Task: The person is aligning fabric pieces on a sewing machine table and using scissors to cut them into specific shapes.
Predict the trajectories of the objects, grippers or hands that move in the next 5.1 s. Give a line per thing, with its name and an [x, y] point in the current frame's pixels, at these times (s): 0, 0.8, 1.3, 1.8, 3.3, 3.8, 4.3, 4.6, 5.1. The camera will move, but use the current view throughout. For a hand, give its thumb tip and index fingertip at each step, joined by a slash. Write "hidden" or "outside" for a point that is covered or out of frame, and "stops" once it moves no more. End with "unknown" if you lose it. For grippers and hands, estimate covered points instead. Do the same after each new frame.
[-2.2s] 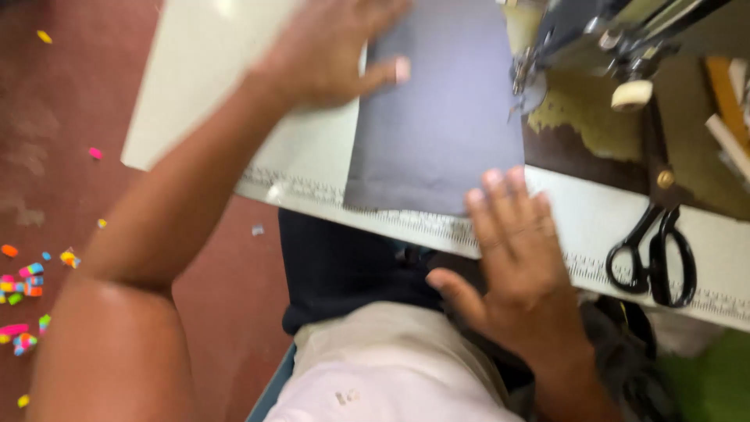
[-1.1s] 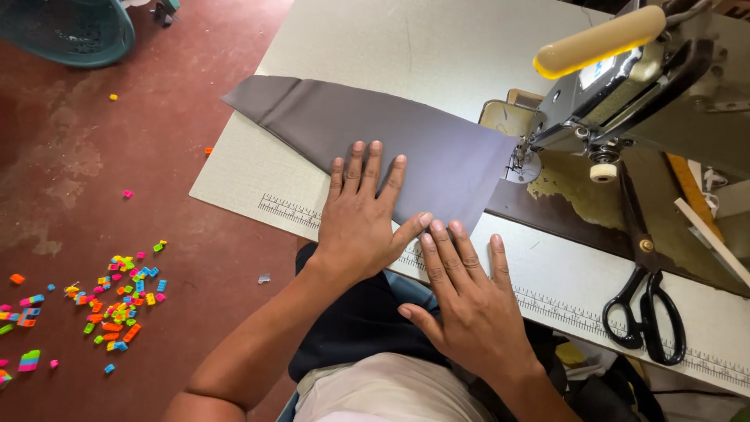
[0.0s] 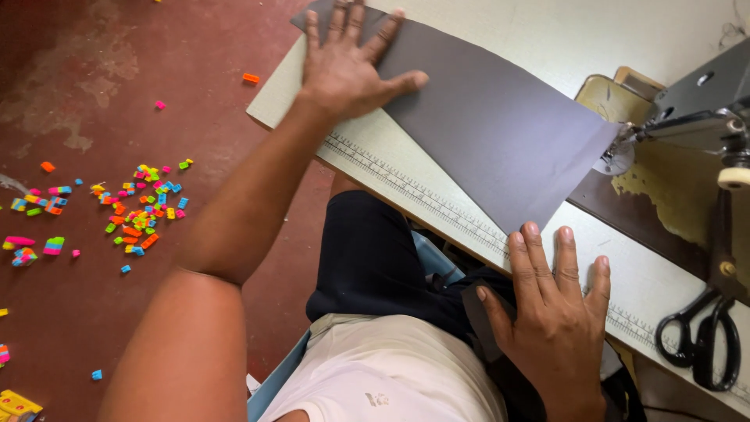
gray tapered fabric piece: [480, 111] [457, 125] [480, 80] [515, 14] hidden [599, 164] [627, 167] [642, 175] [647, 178]
left hand: [426, 75]/[399, 7] [304, 52]/[292, 60] unknown
right hand: [480, 286]/[513, 237] [485, 297]/[519, 250] [471, 300]/[527, 237] [540, 316]/[592, 282] [584, 255]/[602, 227] [607, 171]/[611, 170] [633, 230]/[649, 204] [543, 291]/[558, 262] [549, 295]/[544, 291]

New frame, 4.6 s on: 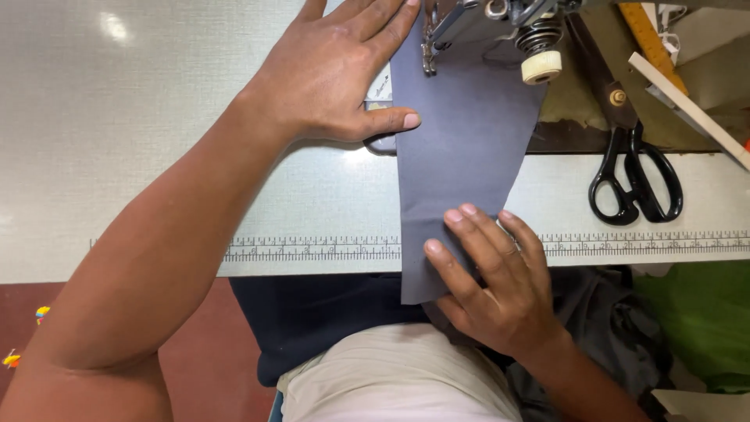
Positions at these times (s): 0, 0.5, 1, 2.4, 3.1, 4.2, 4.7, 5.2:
gray tapered fabric piece: [469, 94] [473, 96] [471, 101] [472, 93] [464, 77] [452, 84] [448, 92] [451, 94]
left hand: [418, 119]/outside [420, 117]/outside [421, 118]/outside [422, 122]/[426, 36] [414, 85]/[434, 2] [420, 17]/[422, 8] [413, 19]/[416, 1] unknown
right hand: [436, 283]/[431, 249] [441, 288]/[432, 290] [437, 291]/[430, 291] [429, 293]/[425, 296] [429, 260]/[427, 262] [421, 278]/[424, 228] [406, 292]/[435, 233] [441, 274]/[461, 222]

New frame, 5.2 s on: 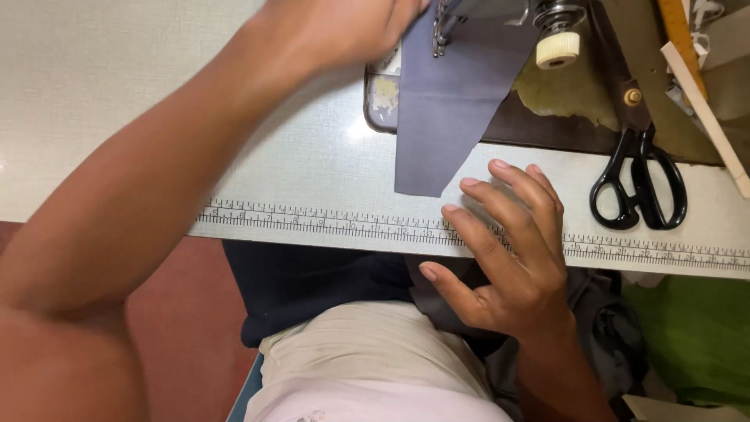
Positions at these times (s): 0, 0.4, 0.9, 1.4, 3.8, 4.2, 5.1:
gray tapered fabric piece: [456, 75] [458, 76] [453, 87] [460, 91] [439, 50] [431, 35] [423, 45]
right hand: [421, 262]/[447, 211] [417, 272]/[438, 216] [399, 274]/[432, 194] [397, 283]/[430, 204] [482, 117]/[479, 96] [426, 93]/[428, 89] [437, 68]/[440, 71]

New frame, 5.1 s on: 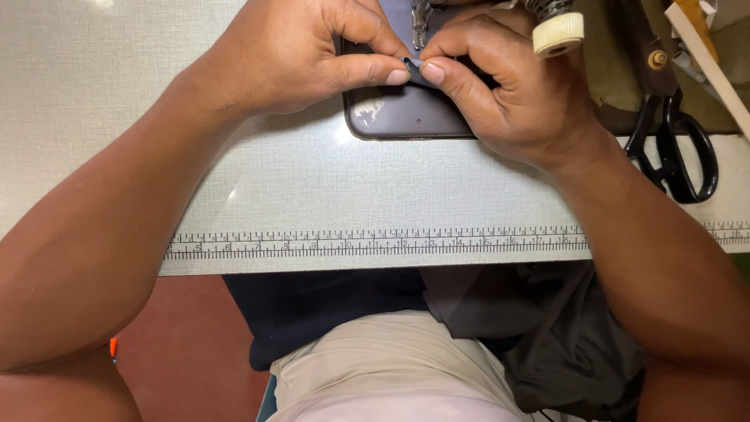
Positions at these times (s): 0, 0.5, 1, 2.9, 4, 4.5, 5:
gray tapered fabric piece: [405, 35] [425, 46] [423, 39] [435, 54] [440, 82] [450, 79] [446, 64]
left hand: [408, 76]/[413, 70] [409, 66]/[404, 74] [416, 59]/[395, 68] [400, 74]/[391, 78] unknown
right hand: [425, 59]/[428, 62] [420, 84]/[466, 63] [434, 68]/[421, 71] [444, 60]/[438, 78] [460, 58]/[463, 89] [461, 92]/[465, 63] unknown

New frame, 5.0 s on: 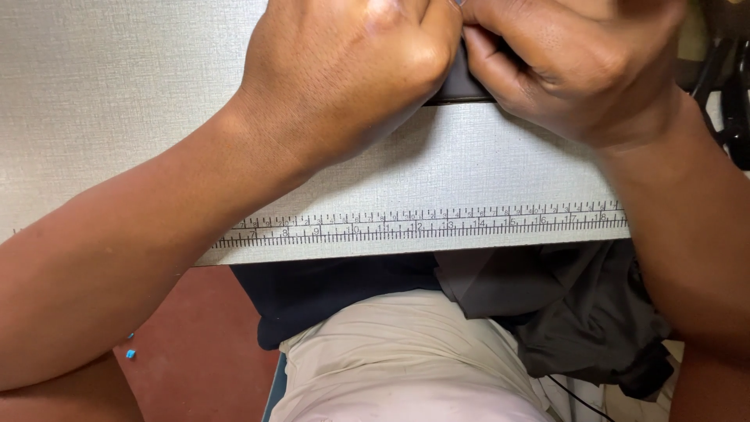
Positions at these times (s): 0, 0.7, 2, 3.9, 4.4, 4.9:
gray tapered fabric piece: [459, 6] [451, 7] outside [440, 14] [447, 4] [441, 7]
left hand: [400, 9]/[408, 39] [382, 17]/[391, 56] [401, 15]/[406, 59] unknown

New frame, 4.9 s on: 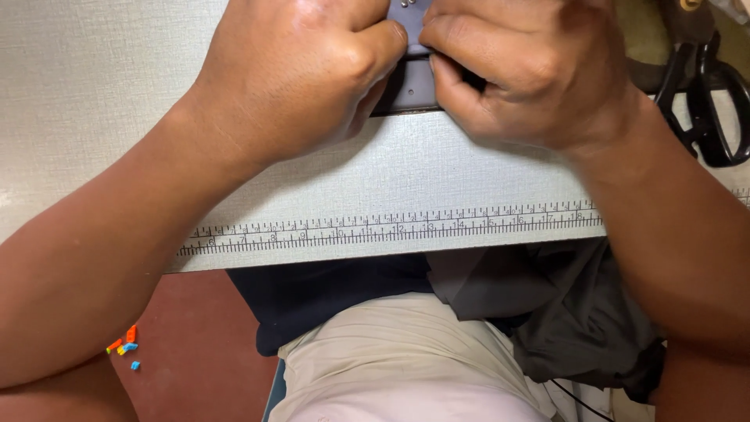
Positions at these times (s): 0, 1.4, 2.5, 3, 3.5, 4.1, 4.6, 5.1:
gray tapered fabric piece: [410, 23] [415, 20] [416, 28] [420, 22] [426, 28] [419, 21] stops
left hand: [362, 53]/[347, 67] [358, 17]/[362, 74] [379, 33]/[352, 72] [364, 29]/[370, 67] [384, 32]/[371, 69] [372, 40]/[361, 60] [366, 42]/[359, 64] [382, 54]/[370, 61]
right hand: [448, 30]/[438, 39] [438, 9]/[449, 42] [436, 46]/[439, 43] [445, 20]/[447, 42] [452, 51]/[442, 59] [436, 68]/[422, 52] [434, 81]/[421, 64] [430, 54]/[425, 45]

